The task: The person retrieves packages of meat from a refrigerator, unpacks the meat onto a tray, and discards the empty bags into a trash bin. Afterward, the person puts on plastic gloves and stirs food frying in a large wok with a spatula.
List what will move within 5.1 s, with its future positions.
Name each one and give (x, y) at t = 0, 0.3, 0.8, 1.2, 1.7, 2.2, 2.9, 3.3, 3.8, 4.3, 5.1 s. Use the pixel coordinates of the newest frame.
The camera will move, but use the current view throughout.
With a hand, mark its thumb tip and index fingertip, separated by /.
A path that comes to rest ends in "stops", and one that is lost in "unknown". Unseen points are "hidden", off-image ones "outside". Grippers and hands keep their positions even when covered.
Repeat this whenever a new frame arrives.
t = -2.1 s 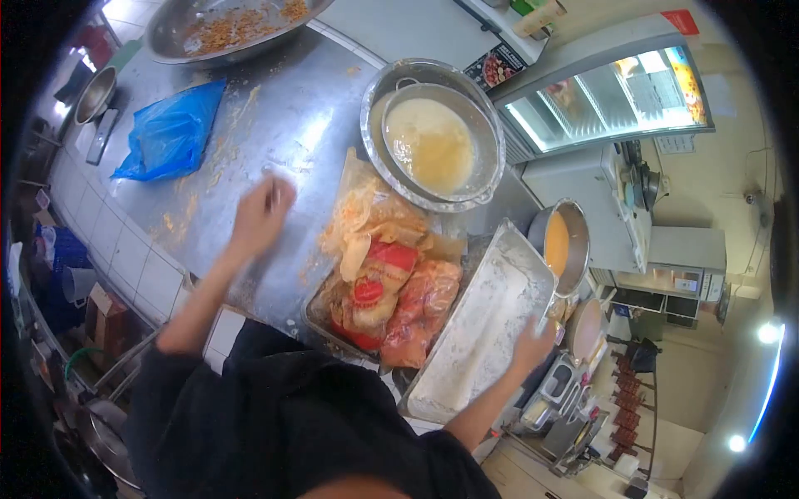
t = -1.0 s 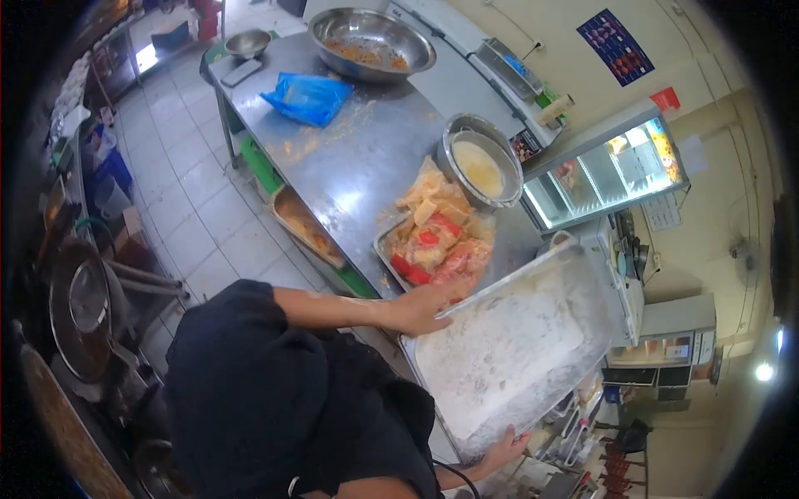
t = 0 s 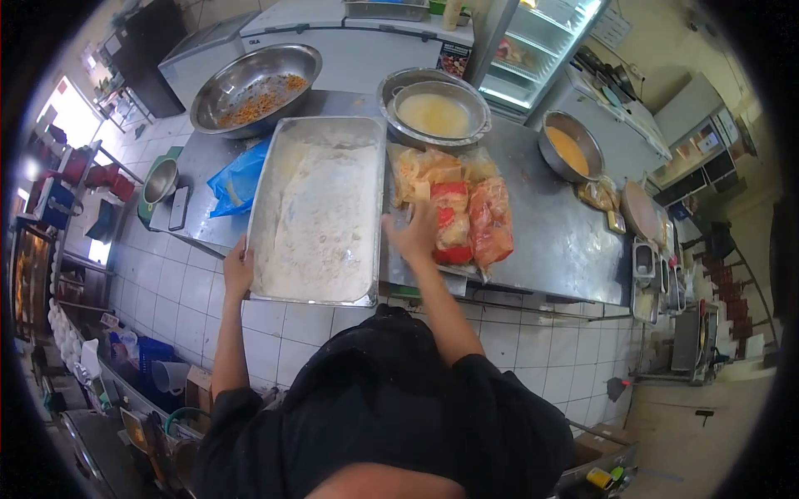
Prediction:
orange-stained plastic bag: (424, 168) (424, 167) (431, 168) (458, 160) (510, 174) (508, 197) (489, 192) (454, 183) (475, 176) (439, 181) (482, 181)
meat package with red label: (451, 222) (451, 222) (451, 222) (451, 222) (451, 222) (451, 222) (451, 222) (451, 222) (451, 222) (451, 222) (435, 230)
crumpled clear plastic bags: (474, 162) (474, 162) (474, 162) (474, 162) (446, 167) (440, 170) (444, 156) (431, 163) (446, 140) (449, 141) (454, 143)
left hand: (251, 250)/(246, 236) (260, 234)/(253, 220) (260, 230)/(253, 217) (263, 221)/(253, 210) (433, 175)/(429, 161) (425, 165)/(421, 165) (437, 172)/(431, 152) (424, 183)/(423, 166) (441, 157)/(441, 151) (445, 193)/(419, 161) (443, 235)/(431, 240)
right hand: (389, 218)/(419, 199) (405, 182)/(421, 160) (438, 173)/(447, 158) (464, 151)/(471, 137) (520, 159)/(533, 146) (509, 202)/(528, 191) (494, 177)/(504, 166) (463, 175)/(467, 164) (480, 163)/(477, 154) (449, 185)/(453, 173) (504, 233)/(512, 226)

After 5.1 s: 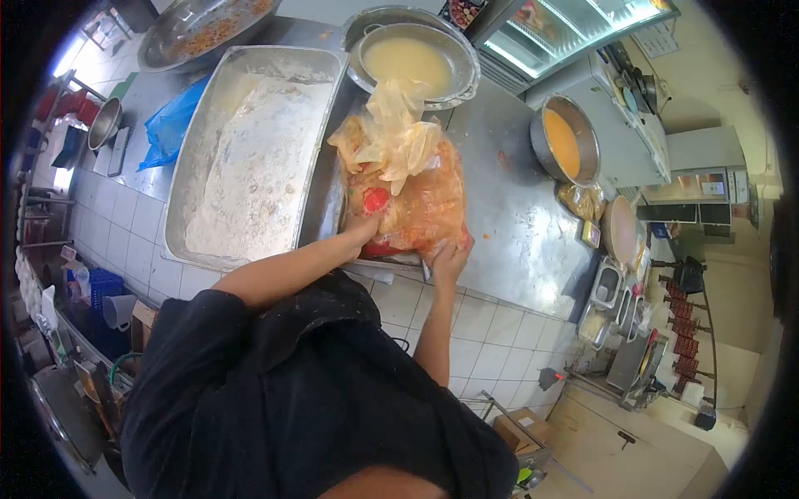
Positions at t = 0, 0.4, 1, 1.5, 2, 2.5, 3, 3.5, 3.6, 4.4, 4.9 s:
orange-stained plastic bag: (406, 156) (406, 156) (406, 156) (406, 156) (406, 156) (406, 156) (406, 156) (508, 151) (517, 134) (469, 121) (412, 158)
meat package with red label: (372, 206) (381, 203) (376, 208) (382, 214) (423, 218) (546, 252) (534, 243) (527, 235) stops
clear package of pink meat: (443, 231) (452, 233) (482, 250) (464, 233) stops
crumpled clear plastic bags: (353, 143) (353, 143) (353, 143) (353, 143) (353, 143) (353, 143) (353, 143) (445, 188) (438, 201) (436, 207) (412, 244)
metal tongs: hidden hidden (414, 280) (415, 276) (467, 322) (524, 290) hidden hidden hidden hidden hidden
left hand: (381, 213)/(368, 212) (383, 199)/(376, 214) (383, 189)/(368, 206) (391, 193)/(372, 206) (446, 230)/(413, 232) (567, 256)/(545, 254) (529, 216)/(523, 203) (412, 191)/(420, 169) (419, 219)/(417, 198) (437, 256)/(427, 203) (417, 235)/(425, 200)
right hand: (450, 233)/(463, 224) (472, 221)/(459, 214) (525, 213)/(529, 240) (409, 270)/(423, 268) (470, 373)/(467, 381) (521, 291)/(522, 292) (537, 225)/(556, 216) (533, 178)/(537, 176) (532, 171)/(538, 171) (464, 135)/(481, 134) (430, 173)/(432, 161)

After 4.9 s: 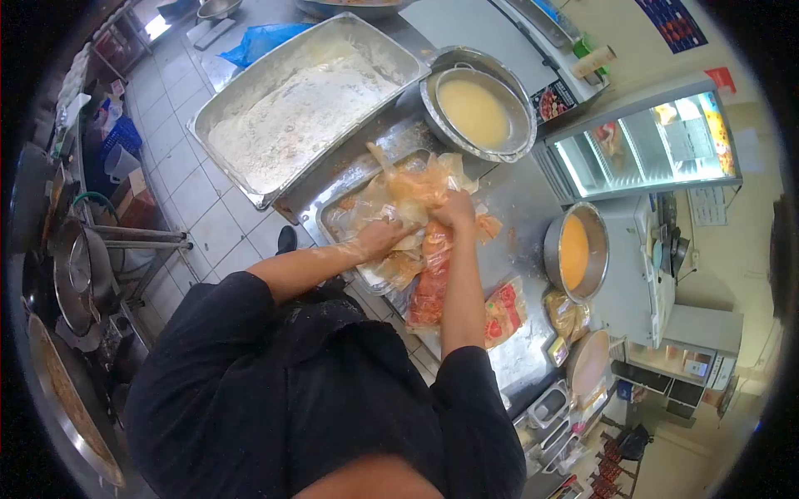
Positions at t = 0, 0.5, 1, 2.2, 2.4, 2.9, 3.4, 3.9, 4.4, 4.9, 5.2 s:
orange-stained plastic bag: (431, 185) (426, 183) (457, 180) (316, 49) (275, 30) (256, 33) (251, 33) (206, 55) (227, 44) hidden hidden
crumpled clear plastic bags: (381, 225) (363, 233) (368, 213) (117, 36) (112, 17) (161, 0) outside (198, 13) outside hidden hidden
green trash bin lid: hidden hidden hidden (224, 9) (224, 9) (224, 9) (231, 13) outside outside (234, 6) (234, 6)
left hand: (396, 250)/(420, 223) (370, 277)/(419, 243) (400, 227)/(415, 221) (171, 67)/(191, 27) (134, 40)/(150, 6) (149, 40)/(155, 43) (201, 17)/(207, 25) outside outside outside (178, 13)/(179, 18)
right hand: (439, 205)/(447, 197) (447, 195)/(449, 190) (450, 201)/(460, 189) (226, 59)/(256, 48) (218, 50)/(238, 46) (200, 36)/(211, 38) (200, 44)/(209, 47) (179, 61)/(187, 63) (218, 24)/(224, 26) (192, 24)/(196, 29) (125, 105)/(125, 114)

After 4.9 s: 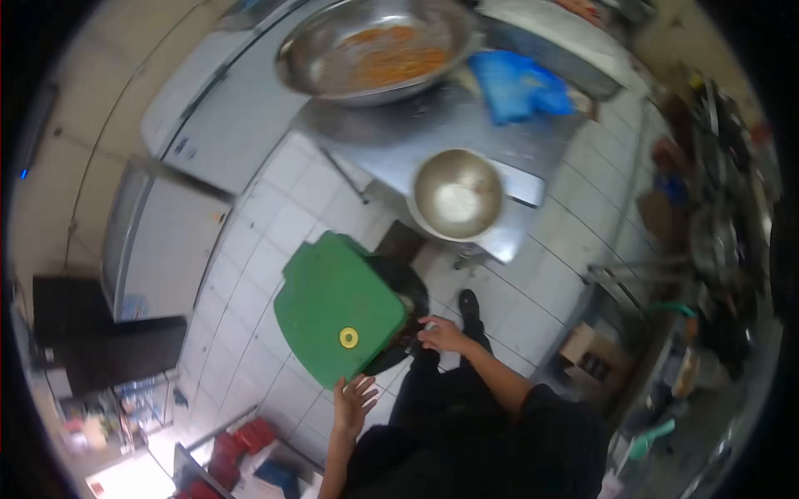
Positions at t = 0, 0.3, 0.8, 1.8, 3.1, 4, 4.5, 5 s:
brown-stained rectangular tub: hidden hidden (560, 105) (560, 105) (555, 105) (578, 106) (589, 102) (591, 112)
left hand: (343, 377)/(364, 375) (469, 327)/(470, 323) (582, 265)/(572, 258) (584, 151)/(578, 136) (439, 89)/(426, 93) (421, 98)/(411, 102) (521, 152)/(512, 142) (621, 164)/(630, 155)
right hand: (424, 335)/(426, 328) (607, 322)/(610, 318) (622, 301)/(618, 297) (610, 186)/(607, 190) (593, 115)/(596, 109) (597, 116)/(600, 113) (599, 117)/(605, 116) (633, 159)/(636, 161)

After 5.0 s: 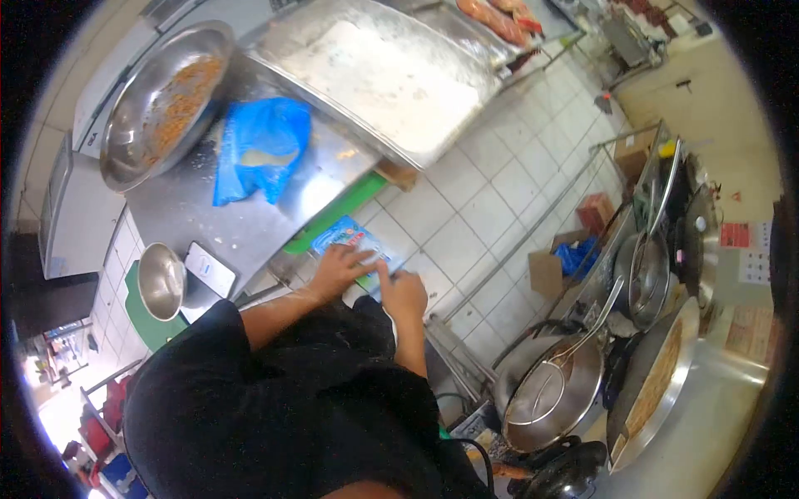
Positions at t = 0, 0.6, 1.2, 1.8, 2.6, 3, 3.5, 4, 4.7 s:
blue pack of disposable gloves: (353, 247) (338, 262) (352, 273) (367, 276) (363, 270) (341, 259) (324, 261) (312, 271) (272, 254)
clear plastic glove: hidden hidden hidden hidden (453, 329) (378, 309) (371, 299) (363, 290) (321, 297)
left hand: (357, 272)/(377, 263) (324, 289)/(367, 246) (328, 305)/(387, 248) (338, 302)/(382, 240) (341, 298)/(385, 227) (327, 290)/(362, 222) (315, 294)/(348, 235) (305, 303)/(327, 234) (275, 289)/(282, 218)
right hand: (383, 268)/(400, 267) (359, 294)/(369, 271) (366, 310)/(374, 286) (396, 297)/(393, 292) (559, 394)/(547, 393) (370, 293)/(380, 275) (357, 287)/(358, 273) (374, 283)/(364, 291) (315, 279)/(316, 250)

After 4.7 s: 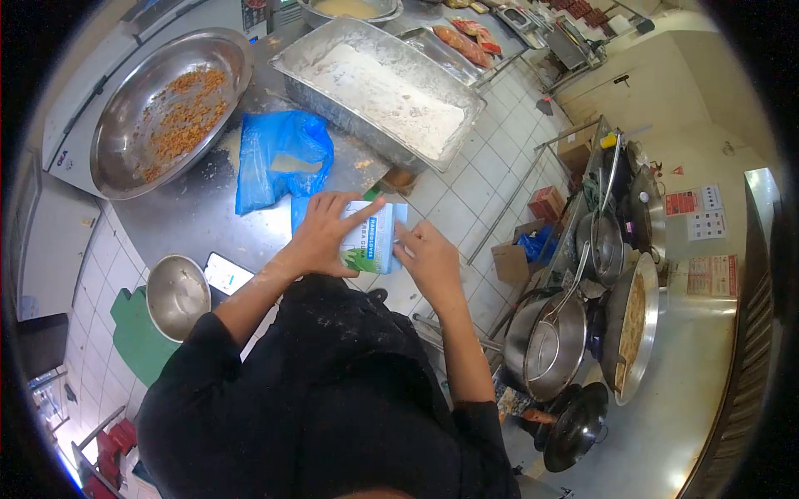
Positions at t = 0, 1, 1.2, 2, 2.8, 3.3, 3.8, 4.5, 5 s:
blue pack of disposable gloves: (362, 235) (348, 247) (341, 240) (330, 221) (307, 218) (311, 214) (300, 203) (305, 207) (311, 213)
clear plastic glove: (402, 268) (380, 286) (375, 290) hidden (356, 212) (367, 249) (327, 247) (377, 179) (345, 196)
left hand: (355, 270)/(381, 200) (330, 277)/(379, 209) (326, 276)/(366, 201) (320, 252)/(363, 175) (295, 256)/(319, 163) (300, 251)/(321, 161) (307, 234)/(303, 144) (305, 241)/(314, 153) (310, 246)/(301, 148)
right hand: (395, 255)/(395, 231) (365, 273)/(354, 259) (360, 265)/(345, 246) (337, 238)/(331, 225) (356, 183)/(373, 191) (345, 203)/(345, 176) (326, 191)/(320, 155) (393, 148)/(396, 129) (340, 186)/(338, 175)

